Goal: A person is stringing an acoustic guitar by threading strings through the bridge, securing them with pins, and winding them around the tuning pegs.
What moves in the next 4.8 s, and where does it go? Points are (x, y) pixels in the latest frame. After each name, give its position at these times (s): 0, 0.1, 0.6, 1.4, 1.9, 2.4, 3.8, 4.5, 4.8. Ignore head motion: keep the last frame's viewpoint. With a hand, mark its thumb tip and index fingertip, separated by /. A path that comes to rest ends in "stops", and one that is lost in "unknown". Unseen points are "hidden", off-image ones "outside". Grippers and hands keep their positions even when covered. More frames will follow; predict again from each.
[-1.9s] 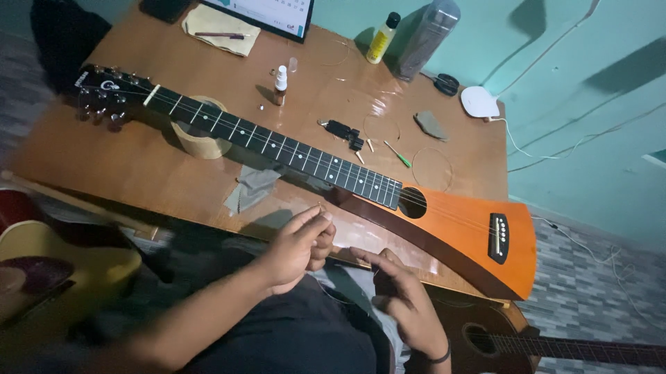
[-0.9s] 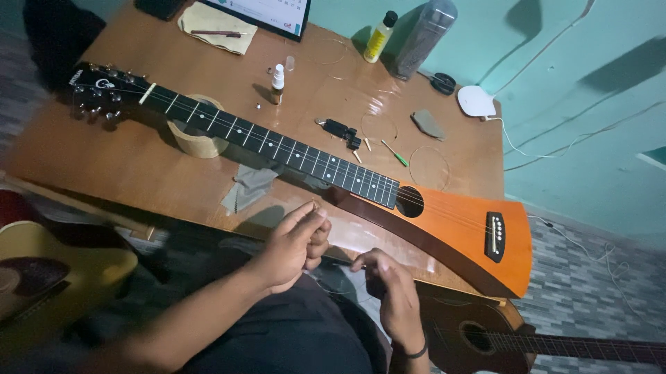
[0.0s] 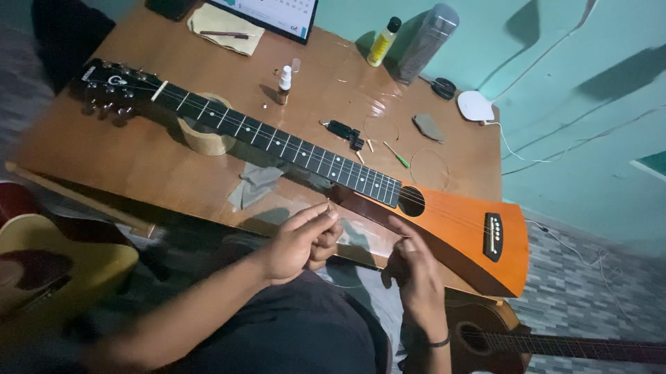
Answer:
thin metal guitar string: (352, 265) (350, 269) (356, 272) (346, 263) (355, 252) (359, 256) (339, 259) (329, 259) (343, 260)
left hand: (335, 214)/(330, 230) (337, 218)/(332, 235) (340, 230)/(328, 244) (339, 222)/(336, 236) (336, 219)/(332, 235) (344, 229)/(344, 244) (333, 213)/(330, 228) stops
right hand: (411, 240)/(388, 220) (399, 243)/(374, 226) (403, 235)/(389, 246) (383, 247)/(370, 254) (423, 248)/(394, 231) (415, 249)/(380, 240) (356, 255)/(347, 260) (358, 277)/(340, 267) (368, 253)/(355, 267)

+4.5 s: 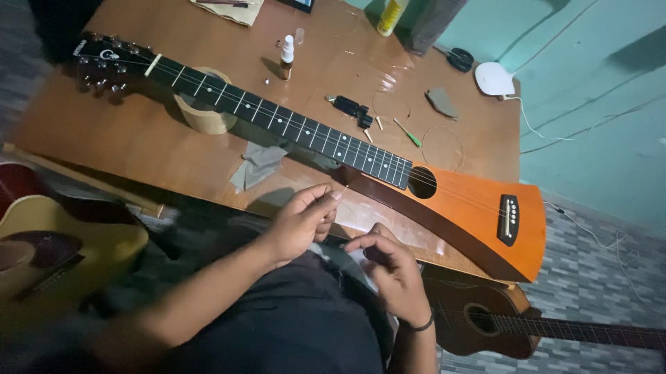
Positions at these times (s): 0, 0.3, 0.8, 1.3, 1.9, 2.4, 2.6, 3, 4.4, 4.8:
thin metal guitar string: (335, 244) (349, 245) (360, 249) (347, 259) (349, 243) (349, 233) (348, 233) (347, 234) (350, 230) (347, 228)
left hand: (338, 195)/(331, 209) (341, 193)/(333, 209) (337, 208)/(316, 223) (331, 205)/(314, 225) (341, 197)/(320, 224) (357, 218)/(339, 238) (349, 215)/(336, 233) (346, 211)/(340, 209) (353, 216)/(348, 219) (351, 214)/(349, 209)
right hand: (365, 263)/(346, 252) (376, 238)/(362, 253) (433, 235)/(434, 210) (368, 236)/(359, 226) (364, 230)/(347, 239) (372, 220)/(353, 231) (372, 223)/(363, 214) (371, 227)/(358, 231) (355, 232)/(345, 235) (352, 229)/(342, 229)

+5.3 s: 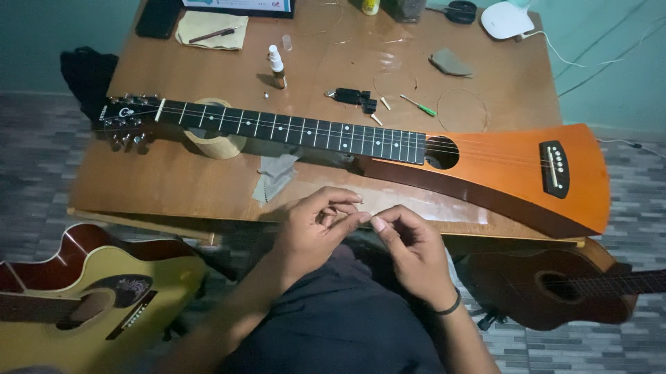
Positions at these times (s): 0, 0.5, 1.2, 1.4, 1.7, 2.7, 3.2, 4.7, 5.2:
thin metal guitar string: (366, 222) (366, 226) (367, 223) (364, 220) (362, 220) (368, 218) (371, 215) (492, 55) hidden
left hand: (366, 209)/(361, 196) (367, 218)/(357, 194) (362, 215)/(355, 211) (359, 210)/(351, 202) (357, 210)/(327, 188) (362, 208)/(344, 189) (363, 214)/(355, 191) (391, 139)/(388, 108) (528, 199)/(538, 186)
right hand: (376, 221)/(370, 227) (378, 215)/(370, 223) (377, 218)/(369, 226) (374, 220)/(366, 226) (370, 220)/(362, 227) (376, 213)/(374, 227) (385, 208)/(378, 219) (535, 29)/(536, 34) (524, 52)/(524, 61)

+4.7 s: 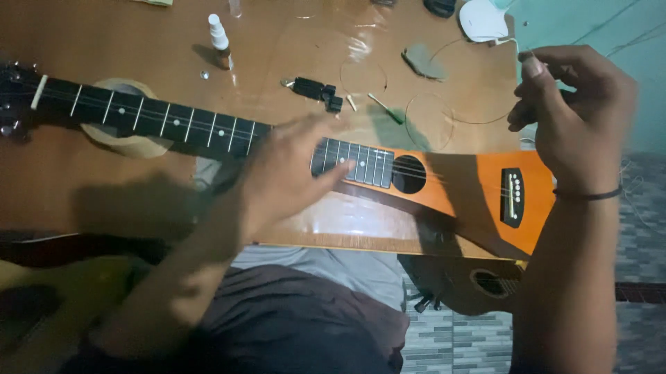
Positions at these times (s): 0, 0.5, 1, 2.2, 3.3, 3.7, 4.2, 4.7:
thin metal guitar string: (475, 83) hidden hidden outside outside stops
left hand: (353, 165)/(353, 127) (517, 320)/(529, 302) unknown
right hand: (523, 61)/(521, 65) (495, 67)/(494, 77) (484, 89)/(487, 86) (351, 4)/outside (337, 10)/outside (341, 13)/outside (333, 37)/(322, 18) (331, 22)/outside

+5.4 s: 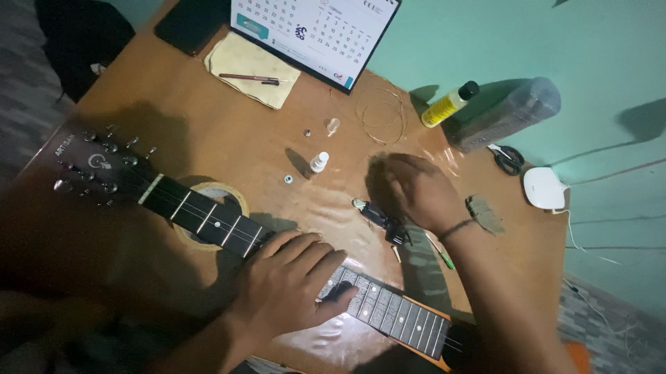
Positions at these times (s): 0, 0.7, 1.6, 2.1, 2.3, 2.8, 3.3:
black string winder tool with metal tip: (376, 216) (378, 210) (354, 208) (297, 207) stops
right hand: (387, 181)/(381, 163) (371, 228)/(373, 197) (362, 221)/(359, 189) (308, 214)/(309, 201) (312, 215)/(306, 199) (390, 272)/(363, 252) (381, 218)/(371, 176)

